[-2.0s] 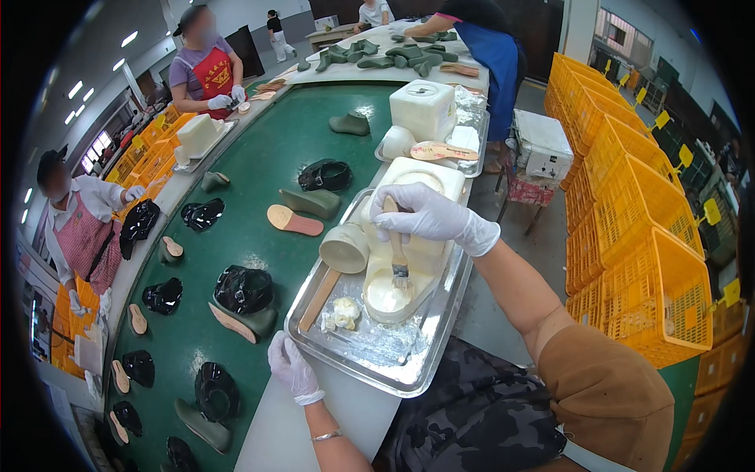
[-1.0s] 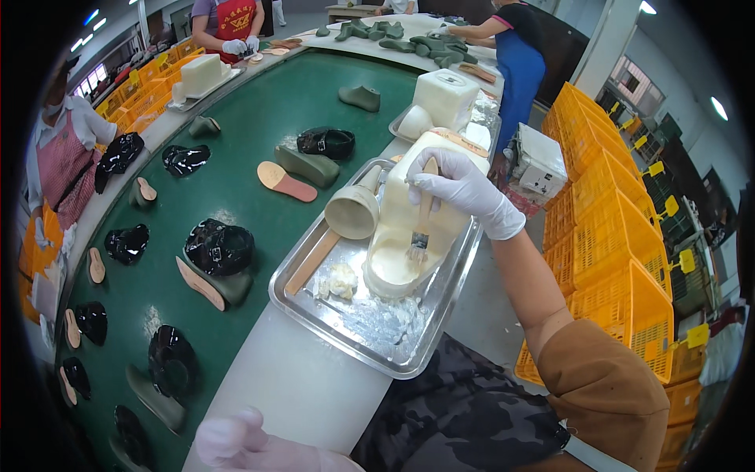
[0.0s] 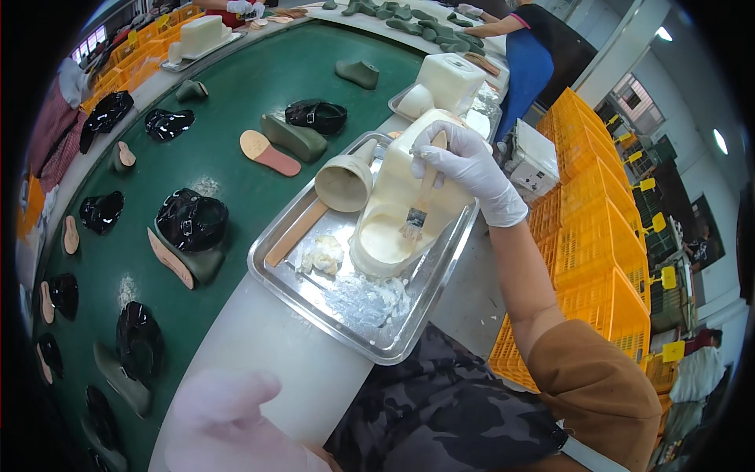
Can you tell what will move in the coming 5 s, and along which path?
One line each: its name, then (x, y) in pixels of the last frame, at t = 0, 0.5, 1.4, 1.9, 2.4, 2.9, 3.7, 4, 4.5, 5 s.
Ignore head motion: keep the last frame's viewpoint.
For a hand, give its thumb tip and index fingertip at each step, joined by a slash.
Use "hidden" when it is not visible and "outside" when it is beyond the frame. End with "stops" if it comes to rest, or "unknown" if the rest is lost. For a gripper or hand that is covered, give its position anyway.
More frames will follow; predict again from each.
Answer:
left hand: outside outside outside outside outside outside outside (215, 468)/outside outside unknown
right hand: (423, 149)/(421, 151) (424, 152)/(421, 153) (424, 153)/(421, 154) (423, 155)/(420, 157) (424, 155)/(421, 157) (422, 154)/(421, 156) (410, 161)/(405, 163) (412, 164)/(407, 159) (412, 159)/(411, 164) (418, 160)/(415, 162)

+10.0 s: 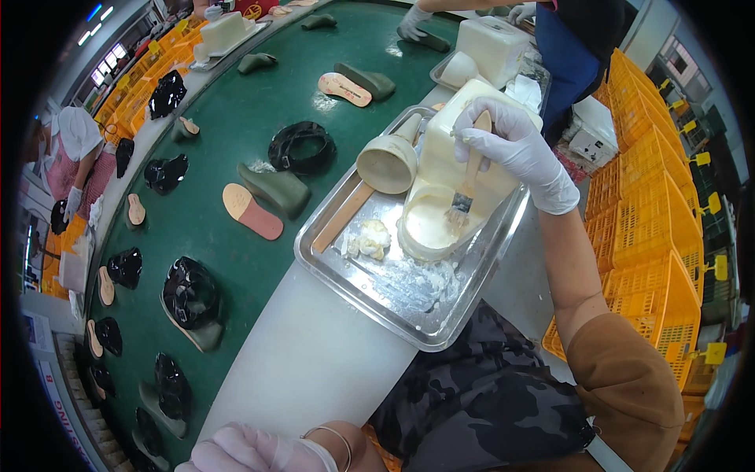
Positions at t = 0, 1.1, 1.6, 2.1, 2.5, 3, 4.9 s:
wooden-handled glue brush: (470, 175) (501, 141) (501, 137) (478, 166) (472, 168) (474, 166) (489, 276)
glossy black shoe upper: hidden (247, 468) (247, 468) (247, 468) (247, 468) (247, 460) (449, 378)
left hand: outside outside/(463, 471) outside (486, 389)/(506, 371) (273, 430)/(243, 424) (252, 455)/(231, 455) (420, 355)/(430, 340)
right hand: (465, 132)/(462, 136) (505, 95)/(495, 92) (501, 98)/(494, 96) (472, 123)/(469, 125) (464, 137)/(462, 138) (465, 133)/(463, 136) (463, 251)/(443, 225)

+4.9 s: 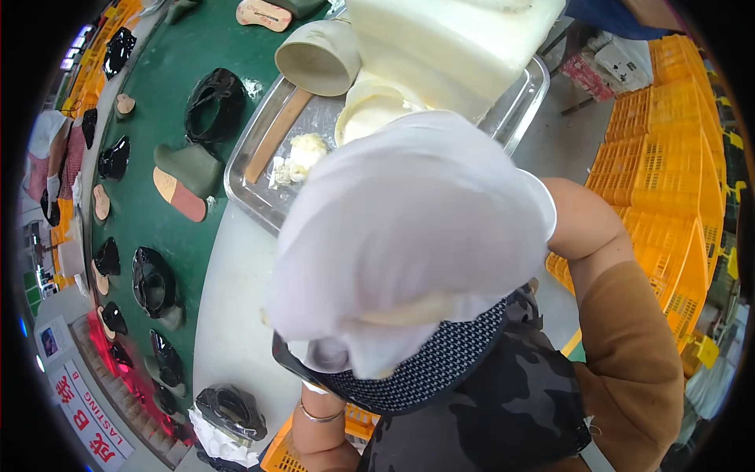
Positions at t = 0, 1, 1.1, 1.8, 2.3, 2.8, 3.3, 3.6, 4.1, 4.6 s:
wooden-handled glue brush: (395, 316) (464, 182) (470, 183) (454, 193) (446, 210) (458, 216) (486, 228) (459, 219) (472, 35) outside
glossy black shoe upper: (395, 354) (357, 305) (351, 302) (307, 289) (300, 296) (306, 315) (308, 339) (307, 342) (252, 236) (223, 8)
left hand: (365, 319)/(383, 296) (352, 334)/(334, 281) (348, 338)/(325, 285) (334, 329)/(272, 296) (323, 308)/(280, 299) (310, 317)/(276, 297) (328, 323)/(288, 324) (318, 325)/(281, 325) (271, 279)/(232, 258) (205, 44)/(198, 39)
right hand: (350, 261)/(312, 210) (460, 196)/(449, 158) (497, 184)/(466, 149) (482, 148)/(468, 145) (451, 170)/(442, 149) (435, 208)/(436, 170) (488, 194)/(476, 164) (450, 200)/(451, 167) (442, 36)/outside outside

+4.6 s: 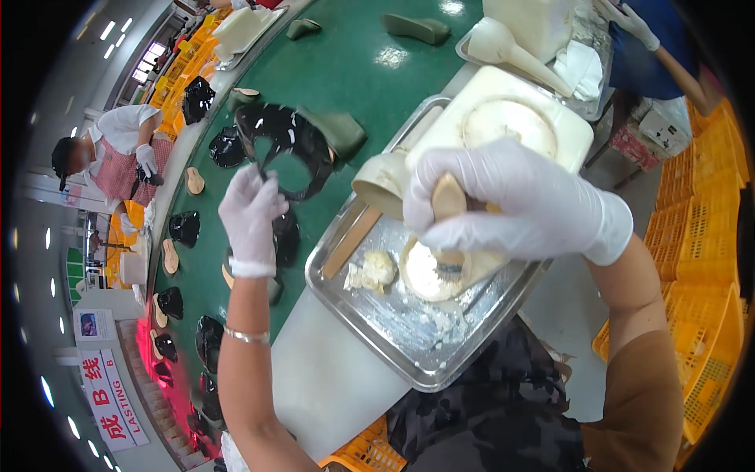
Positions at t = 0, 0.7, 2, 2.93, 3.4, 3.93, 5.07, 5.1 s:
wooden-handled glue brush: (448, 227) (480, 252) (466, 206) (445, 298) (462, 328) (461, 387) (492, 346) (492, 346)
glossy black shoe upper: (283, 151) (347, 91) (335, 161) stops
glossy black shoe upper: hidden hidden (268, 440) (335, 408) (403, 405) (433, 420) (399, 391) (399, 389)
left hand: (272, 179)/(265, 166) (352, 88)/(348, 82) (284, 436)/(266, 437) (340, 424)/(323, 384) (381, 410)/(400, 376) (411, 409)/(437, 394) (393, 416)/(377, 380) (395, 417)/(377, 381)
right hand: (434, 241)/(434, 219) (457, 290)/(452, 261) (451, 159)/(446, 152) (451, 299)/(440, 294) (473, 322)/(458, 291) (435, 373)/(410, 366) (506, 341)/(496, 324) (511, 342)/(499, 326)

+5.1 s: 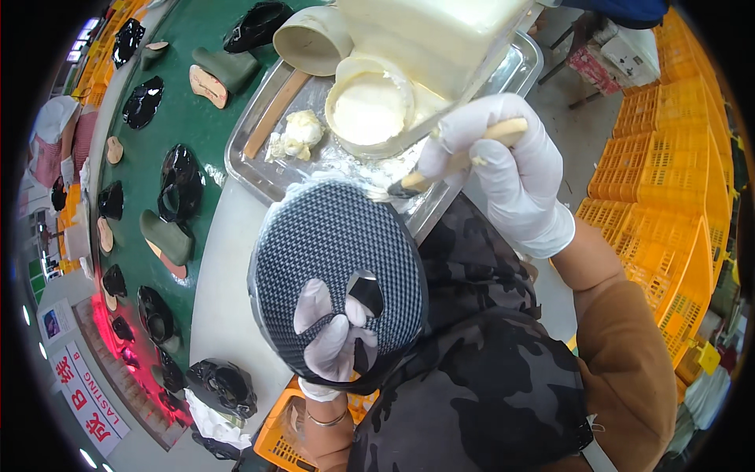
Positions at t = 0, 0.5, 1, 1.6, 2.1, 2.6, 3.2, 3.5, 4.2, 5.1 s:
wooden-handled glue brush: (448, 163) (425, 145) (427, 159) (426, 238) (423, 259) (412, 245) (393, 5) (386, 13) (385, 59) (384, 16)
glossy black shoe upper: (337, 283) (308, 287) (292, 292) (299, 315) (300, 338) (306, 347) (190, 202) hidden outside hidden
left hand: (340, 328)/(309, 280) (334, 327)/(279, 288) (318, 331)/(287, 317) (271, 313)/(246, 311) (286, 313)/(257, 308) (283, 309)/(252, 301) (221, 260)/(201, 235) (172, 89)/(173, 73) outside (168, 220)/(163, 207)
right hand: (475, 147)/(453, 135) (471, 98)/(443, 91) (466, 129)/(446, 97) (414, 216)/(409, 180) (409, 248)/(408, 209) (395, 250)/(408, 208) outside (368, 28)/(367, 8) (397, 55)/(354, 39) (373, 29)/(364, 11)

